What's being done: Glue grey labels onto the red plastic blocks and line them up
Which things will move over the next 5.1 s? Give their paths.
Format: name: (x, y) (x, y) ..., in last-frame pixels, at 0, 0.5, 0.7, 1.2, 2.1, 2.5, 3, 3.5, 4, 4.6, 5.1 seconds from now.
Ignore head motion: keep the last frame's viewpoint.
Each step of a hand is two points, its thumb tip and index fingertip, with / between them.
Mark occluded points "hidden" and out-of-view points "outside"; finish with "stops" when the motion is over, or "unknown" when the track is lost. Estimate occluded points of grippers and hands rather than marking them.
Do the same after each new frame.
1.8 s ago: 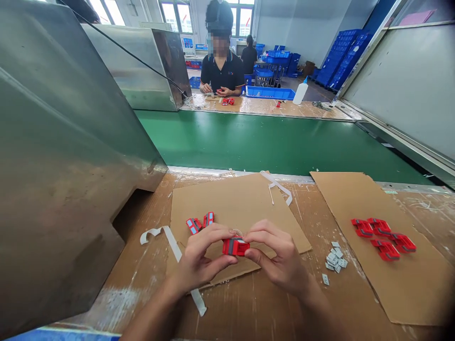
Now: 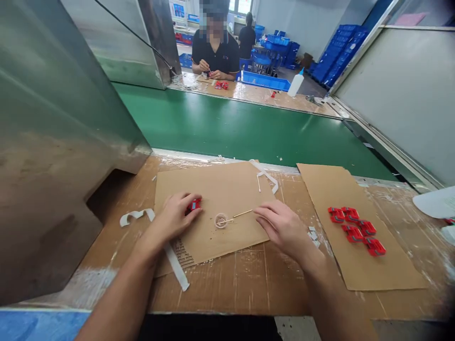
red plastic block: (194, 205) (189, 189) (186, 190) (190, 190) (220, 214) (222, 217) (223, 217) (222, 217) (186, 195) (185, 192) (205, 198)
wooden cotton swab: (226, 221) (223, 220) (219, 221) (229, 217) (240, 209) (235, 211) (235, 212) (234, 213) (223, 221) stops
small grey label: (300, 258) (300, 258) (300, 258) (300, 258) (300, 258) (300, 258) (300, 258) (300, 258) (300, 258) (300, 258) (282, 240)
left hand: (203, 207)/(203, 201) (186, 189)/(183, 179) (190, 192)/(185, 178) (194, 194)/(190, 182) (217, 221)/(215, 196) (221, 224)/(218, 197) (221, 224)/(218, 196) (221, 224)/(217, 199) (187, 196)/(178, 188) (186, 189)/(186, 178) (207, 208)/(207, 190)
right hand: (263, 220)/(255, 218) (228, 218)/(224, 222) (223, 219)/(217, 224) (235, 213)/(236, 215) (251, 209)/(258, 208) (245, 210)/(249, 210) (243, 212)/(246, 214) (243, 214)/(245, 215) (229, 225)/(223, 231) (307, 256)/(302, 253) (287, 237)/(280, 238)

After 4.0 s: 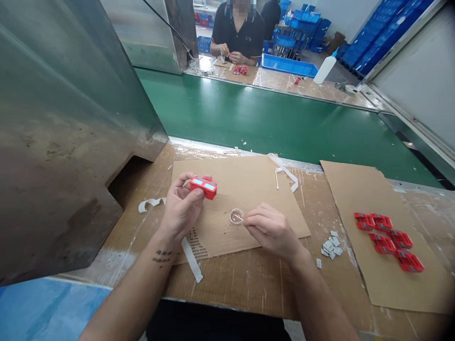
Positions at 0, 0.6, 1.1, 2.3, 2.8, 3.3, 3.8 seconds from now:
red plastic block: (203, 188) (204, 185) (223, 192) (242, 207) (242, 213) (240, 214) (245, 217)
small grey label: (319, 263) (319, 263) (305, 245) (242, 216) (244, 220) (238, 217) (241, 218)
left hand: (207, 190)/(197, 180) (205, 182)/(205, 170) (227, 204)/(226, 185) (238, 222)/(243, 211) (241, 228)/(240, 206) (237, 223)/(242, 213) (237, 222)/(244, 219)
right hand: (248, 223)/(241, 229) (330, 265)/(324, 261) (311, 244)/(302, 243) (245, 215)/(251, 216) (245, 223)/(250, 200) (243, 229)/(249, 206) (245, 225)/(248, 204)

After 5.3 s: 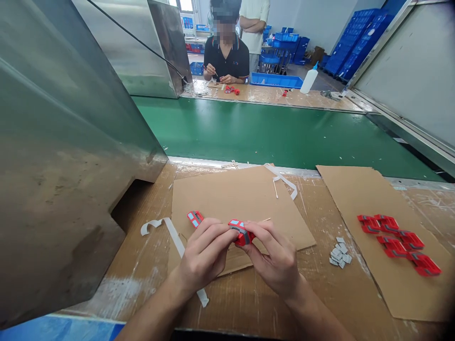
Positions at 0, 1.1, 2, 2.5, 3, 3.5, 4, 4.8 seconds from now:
red plastic block: (240, 233) (242, 232) (241, 230) (424, 289) (411, 263) stops
red plastic block: (196, 219) (196, 219) (196, 219) (197, 212) (199, 206) (200, 201) (198, 206) (203, 202)
left hand: (230, 234)/(241, 236) (235, 237)/(219, 226) (243, 243)/(226, 214) unknown
right hand: (244, 237)/(242, 226) (246, 239)/(247, 227) (247, 232)/(239, 230) (406, 269)/(412, 276) (360, 249)/(364, 245) (240, 236)/(239, 240) (238, 230)/(236, 236) (250, 222)/(252, 225)

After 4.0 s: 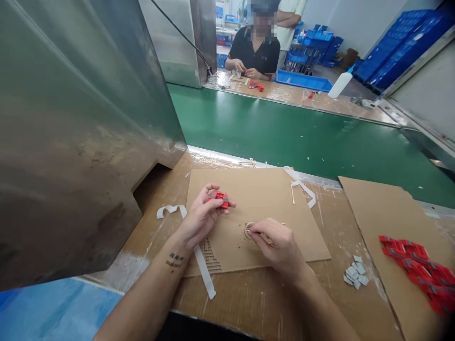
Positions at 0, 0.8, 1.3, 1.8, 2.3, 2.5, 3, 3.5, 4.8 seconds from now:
red plastic block: (219, 200) (225, 196) (252, 220) (255, 225) (255, 224) (250, 219) (238, 206) (244, 209) (266, 223)
wooden cotton swab: (252, 231) (259, 227) (272, 227) (264, 229) (265, 229) (273, 229) (252, 236) stops
left hand: (227, 199)/(220, 188) (230, 199)/(222, 182) (254, 227)/(252, 214) (258, 232)/(258, 221) (257, 231)/(258, 221) (251, 225)/(251, 214) (241, 217)/(238, 199) (248, 217)/(241, 196) (256, 238)/(266, 219)
right hand: (254, 230)/(251, 235) (267, 224)/(269, 228) (289, 227)/(297, 229) (277, 230)/(281, 233) (277, 230)/(281, 235) (283, 232)/(286, 237) (342, 237)/(337, 232) (355, 274)/(346, 273) (263, 231)/(270, 233)

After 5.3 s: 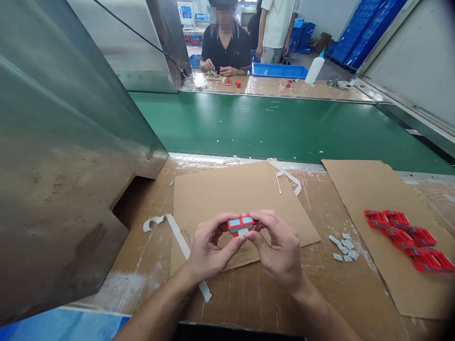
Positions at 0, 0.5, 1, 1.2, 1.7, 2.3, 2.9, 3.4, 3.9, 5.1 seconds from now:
red plastic block: (241, 225) (238, 229) (238, 229) (238, 228) (240, 230) (246, 235) (247, 239) (298, 280) (384, 303) (323, 297)
small grey label: (243, 232) (244, 232) (242, 232) (241, 232) (239, 230) hidden hidden hidden hidden (326, 292)
left hand: (245, 239)/(243, 218) (252, 249)/(237, 223) (249, 245)/(235, 223) (251, 243)/(236, 225) (239, 239)/(236, 221) (238, 234)/(243, 234) (229, 233)/(242, 238) (280, 283)/(297, 281) (377, 319)/(385, 310) (314, 308)/(333, 295)
right hand: (247, 231)/(247, 215) (247, 234)/(242, 232) (247, 234)/(239, 233) (250, 234)/(239, 233) (246, 239)/(245, 222) (245, 244)/(243, 226) (244, 255)/(242, 234) (301, 290)/(298, 273) (398, 315)/(396, 299) (328, 303)/(338, 303)

